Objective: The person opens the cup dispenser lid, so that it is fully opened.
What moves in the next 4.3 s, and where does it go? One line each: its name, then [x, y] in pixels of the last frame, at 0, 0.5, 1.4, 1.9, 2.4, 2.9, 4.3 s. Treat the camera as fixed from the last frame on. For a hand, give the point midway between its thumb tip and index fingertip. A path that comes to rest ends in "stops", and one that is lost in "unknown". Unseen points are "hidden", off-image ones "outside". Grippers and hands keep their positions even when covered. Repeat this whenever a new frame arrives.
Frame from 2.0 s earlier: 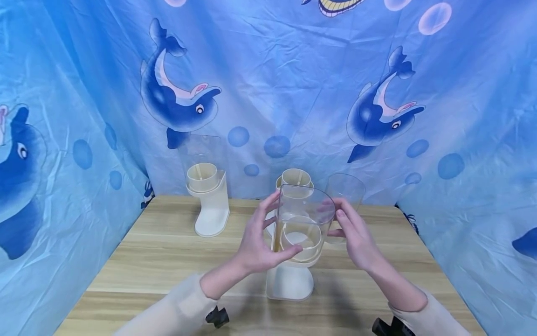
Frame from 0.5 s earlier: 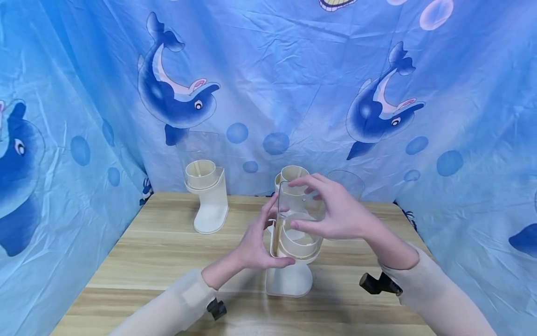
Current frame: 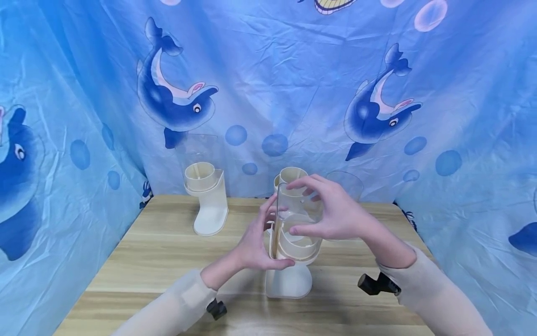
clear plastic dispenser lid: [301, 219] [299, 220] [302, 219] [304, 220] [305, 219] [348, 199] [379, 200]
left hand: [280, 230] [279, 230] [281, 231] [281, 233] [281, 233] [295, 232] [299, 244]
right hand: [284, 210] [284, 210] [289, 209] [288, 214] [292, 205] [342, 171] [376, 172]

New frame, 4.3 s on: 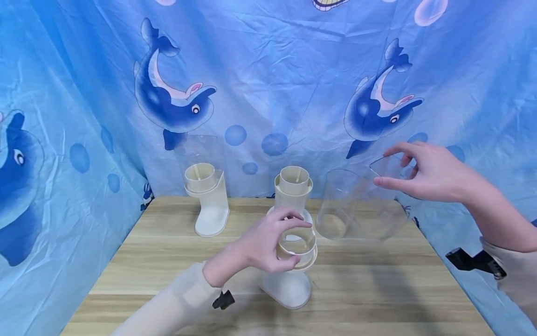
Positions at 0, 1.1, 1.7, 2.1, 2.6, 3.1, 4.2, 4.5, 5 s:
cream cup dispenser base: [290, 266] [287, 267] [286, 267] [287, 268] [286, 268] [285, 267] [280, 265] stops
clear plastic dispenser lid: [382, 199] [401, 199] [391, 206] [380, 208] [375, 213] stops
right hand: [378, 170] [410, 158] [393, 169] [379, 180] [373, 190] [370, 192] stops

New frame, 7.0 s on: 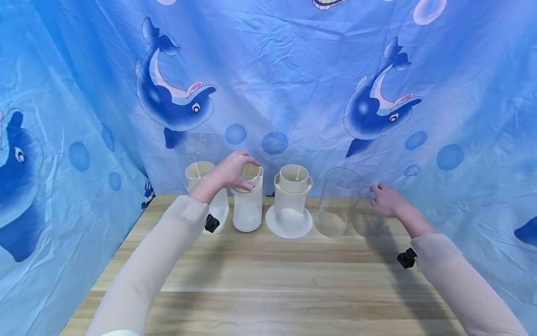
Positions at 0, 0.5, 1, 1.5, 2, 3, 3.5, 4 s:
left hand: [251, 177] [251, 174] [243, 155] [190, 134] [177, 144] [185, 154] [181, 152] [179, 152]
right hand: [369, 194] [368, 194] [369, 195] [369, 195] [368, 195] [367, 138] [262, 137] [215, 154]

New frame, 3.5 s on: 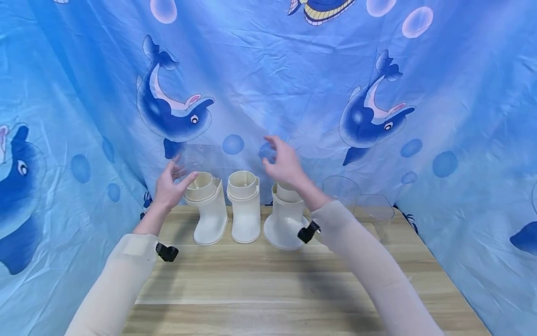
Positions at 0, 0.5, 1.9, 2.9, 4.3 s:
cream cup dispenser base: [208, 207] [208, 207] [219, 231] [273, 252] [284, 265]
clear plastic dispenser lid: [201, 172] [202, 172] [206, 182] [273, 206] [288, 224]
left hand: [180, 163] [178, 162] [185, 180] [250, 206] [264, 222]
right hand: [259, 147] [213, 164] [214, 179] [289, 210] [305, 229]

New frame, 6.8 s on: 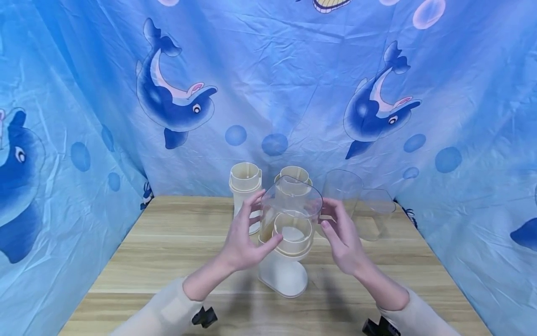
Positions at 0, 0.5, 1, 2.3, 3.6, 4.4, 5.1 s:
left hand: [270, 215] [271, 217] [272, 217] [269, 226] stops
right hand: [317, 212] [316, 211] [314, 211] [292, 184] [268, 206] [269, 206] [272, 204]

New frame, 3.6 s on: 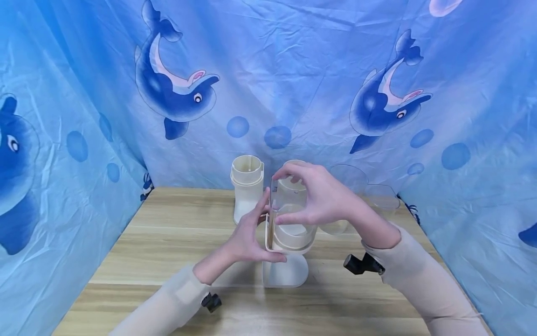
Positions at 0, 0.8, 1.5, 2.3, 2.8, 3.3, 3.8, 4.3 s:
right hand: [270, 202] [271, 202] [274, 200] [273, 202] [274, 201] [280, 203] [281, 198] [278, 202]

